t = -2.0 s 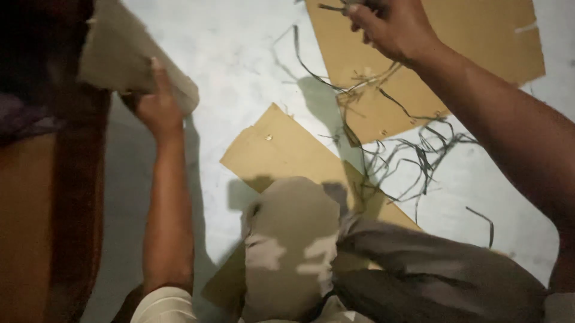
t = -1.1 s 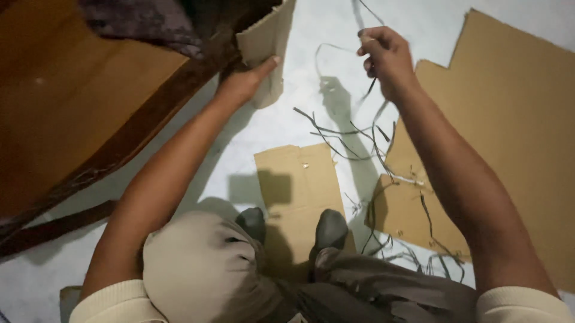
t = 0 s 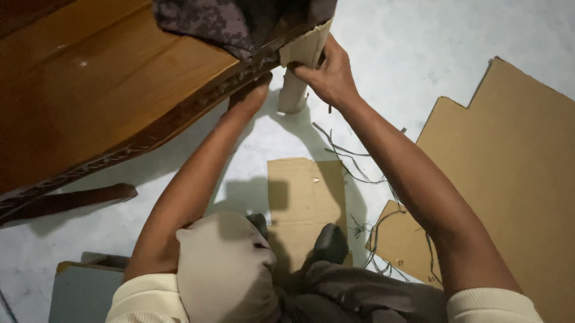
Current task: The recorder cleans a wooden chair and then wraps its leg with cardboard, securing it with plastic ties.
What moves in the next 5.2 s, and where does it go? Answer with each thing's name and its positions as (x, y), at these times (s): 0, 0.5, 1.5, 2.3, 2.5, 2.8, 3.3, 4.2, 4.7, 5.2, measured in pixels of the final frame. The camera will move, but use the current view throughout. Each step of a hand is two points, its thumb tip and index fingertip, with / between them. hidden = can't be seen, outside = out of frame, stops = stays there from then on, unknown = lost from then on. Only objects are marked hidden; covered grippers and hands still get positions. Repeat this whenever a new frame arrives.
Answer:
folded cardboard sleeve: (300, 61) (297, 60) (283, 57) stops
black plastic tie: (295, 66) (295, 60) (303, 77) (297, 74) (294, 68) (298, 66) (295, 74) (298, 75) (298, 72) (298, 79)
left hand: (276, 75)/(271, 61) (271, 76)/(273, 69) (298, 81)/(303, 79) (302, 90)/(301, 84) (299, 93)/(298, 84) (298, 99)/(298, 91) (294, 93)/(292, 95) (289, 75)/(293, 76) (288, 77)/(292, 78) (290, 91)/(290, 81)
right hand: (296, 69)/(300, 38) (297, 65)/(302, 36) (310, 83)/(310, 87) (305, 73)/(307, 77) (297, 73)/(299, 80) (305, 72)/(306, 79) (308, 87)/(304, 77) (302, 77)/(303, 79) (305, 77)/(304, 73) (306, 88)/(304, 82)

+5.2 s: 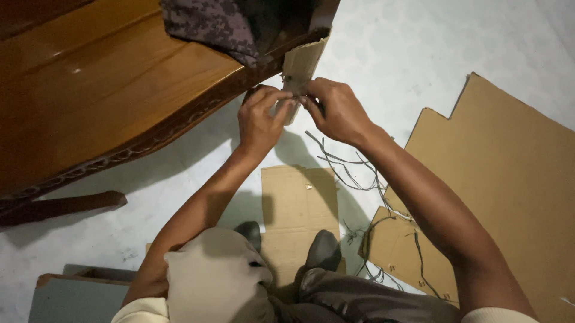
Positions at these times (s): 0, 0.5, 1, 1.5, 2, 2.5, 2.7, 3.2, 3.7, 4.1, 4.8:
black plastic tie: (296, 92) (298, 83) (295, 75) (298, 73) (300, 74) (303, 74) (300, 75) (320, 78) (319, 80) (320, 80) (311, 73)
left hand: (288, 103)/(288, 93) (284, 96)/(281, 97) (267, 95)/(268, 97) (274, 105)/(273, 106) (293, 109)/(297, 108) (302, 105)/(303, 105) (310, 98)/(310, 97) (297, 98)/(311, 77) (300, 87)/(306, 78) (302, 85)/(303, 79) (301, 85)/(301, 81)
right hand: (304, 100)/(302, 94) (317, 84)/(321, 81) (318, 66)/(324, 67) (321, 64)/(327, 65) (323, 66)/(325, 66) (321, 79)/(317, 79) (313, 87)/(307, 81) (314, 86)/(311, 86) (313, 90)/(312, 90) (316, 85)/(312, 85) (309, 90)/(309, 82)

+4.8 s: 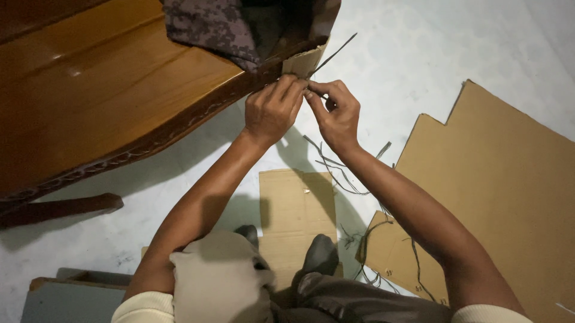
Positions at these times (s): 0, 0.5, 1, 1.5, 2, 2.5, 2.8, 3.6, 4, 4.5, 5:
black plastic tie: hidden hidden hidden hidden hidden hidden (323, 157) (323, 157) (323, 157) (329, 150) (306, 151)
black plastic tie: hidden hidden hidden hidden hidden hidden (339, 183) (339, 183) (339, 183) (333, 175) (315, 187)
left hand: (301, 88)/(301, 83) (300, 89)/(302, 82) (301, 89)/(301, 87) (288, 85)/(288, 86) (286, 85)/(287, 87) (305, 116)/(305, 108) (307, 147)/(305, 141) (308, 164)/(305, 160) (308, 166)/(305, 162) (308, 167)/(305, 163) (307, 153)/(308, 154)
right hand: (309, 93)/(309, 85) (311, 93)/(311, 92) (308, 97)/(307, 93) (321, 85)/(325, 85) (321, 89)/(324, 90) (325, 114)/(327, 113) (331, 154)/(329, 151) (334, 159)/(330, 156) (337, 163)/(338, 160) (337, 160)/(338, 158) (316, 159)/(314, 160)

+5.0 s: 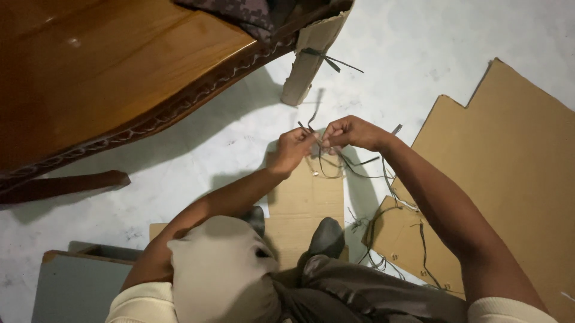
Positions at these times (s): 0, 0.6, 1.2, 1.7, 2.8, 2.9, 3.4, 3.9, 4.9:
black plastic tie: (316, 134) (319, 132) (327, 77) (319, 75) (298, 70) (298, 68) (303, 73) (306, 85) (310, 75)
black plastic tie: (324, 172) (321, 167) (313, 159) stops
left hand: (317, 135)/(317, 137) (311, 137)/(304, 134) (319, 83)/(293, 54) (316, 73)/(300, 53) (291, 76)/(290, 73) (294, 77)/(294, 75) (303, 83)/(303, 83) (306, 84)/(308, 87) (306, 93)/(309, 85)
right hand: (327, 142)/(324, 144) (341, 136)/(339, 139) (335, 80)/(333, 74) (321, 76)/(318, 60) (306, 72)/(314, 70) (307, 71)/(315, 66) (320, 82)/(317, 88) (306, 103)/(306, 103) (316, 76)/(317, 79)

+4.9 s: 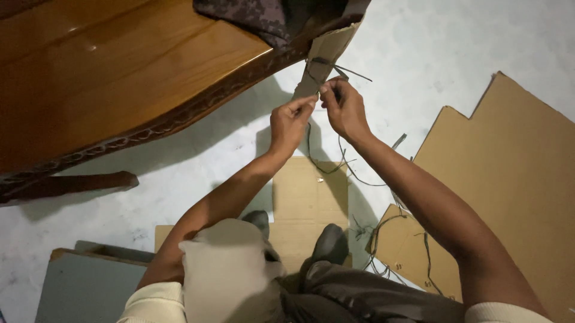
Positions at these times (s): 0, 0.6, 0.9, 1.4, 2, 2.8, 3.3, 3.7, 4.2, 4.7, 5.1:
left hand: (312, 105)/(315, 97) (312, 95)/(312, 100) (309, 90)/(313, 94) (310, 85)/(313, 89) (312, 89)/(314, 85) (308, 97)/(307, 95) (315, 100)/(314, 96) (311, 99)/(309, 98) (299, 94)/(298, 96) (312, 103)/(310, 103) (320, 97)/(316, 99)
right hand: (322, 88)/(323, 91) (322, 94)/(323, 90) (321, 92)/(324, 89) (321, 93)/(321, 90) (322, 88)/(321, 83) (331, 82)/(335, 81) (332, 79)/(341, 79) (332, 81)/(339, 81) (333, 74)/(342, 74) (332, 89)/(329, 89) (324, 92)/(323, 84)

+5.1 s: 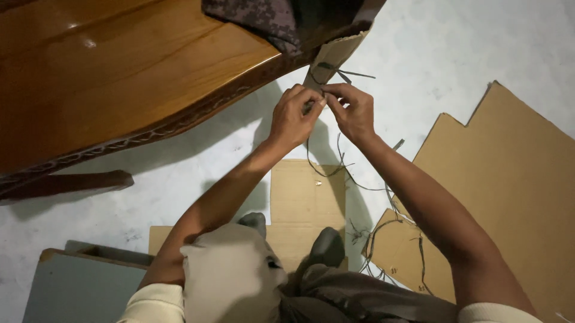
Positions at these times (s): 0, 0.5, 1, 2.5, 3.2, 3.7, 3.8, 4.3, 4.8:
black plastic tie: (317, 172) (317, 172) (317, 172) (317, 172) (317, 172) (317, 172) (317, 172) (310, 160) (310, 150)
left hand: (322, 100)/(318, 102) (322, 86)/(317, 92) (321, 84)/(316, 88) (317, 88)/(316, 89) (308, 82)/(307, 76) (324, 89)/(317, 89) (327, 95)/(320, 95) (318, 100)/(309, 95) (312, 133)/(314, 130)
right hand: (326, 95)/(325, 87) (326, 96)/(324, 90) (325, 94)/(324, 97) (325, 97)/(325, 96) (335, 100)/(340, 105) (326, 109)/(329, 107) (324, 111)/(326, 108) (311, 178)/(306, 167) (316, 164)/(313, 157)

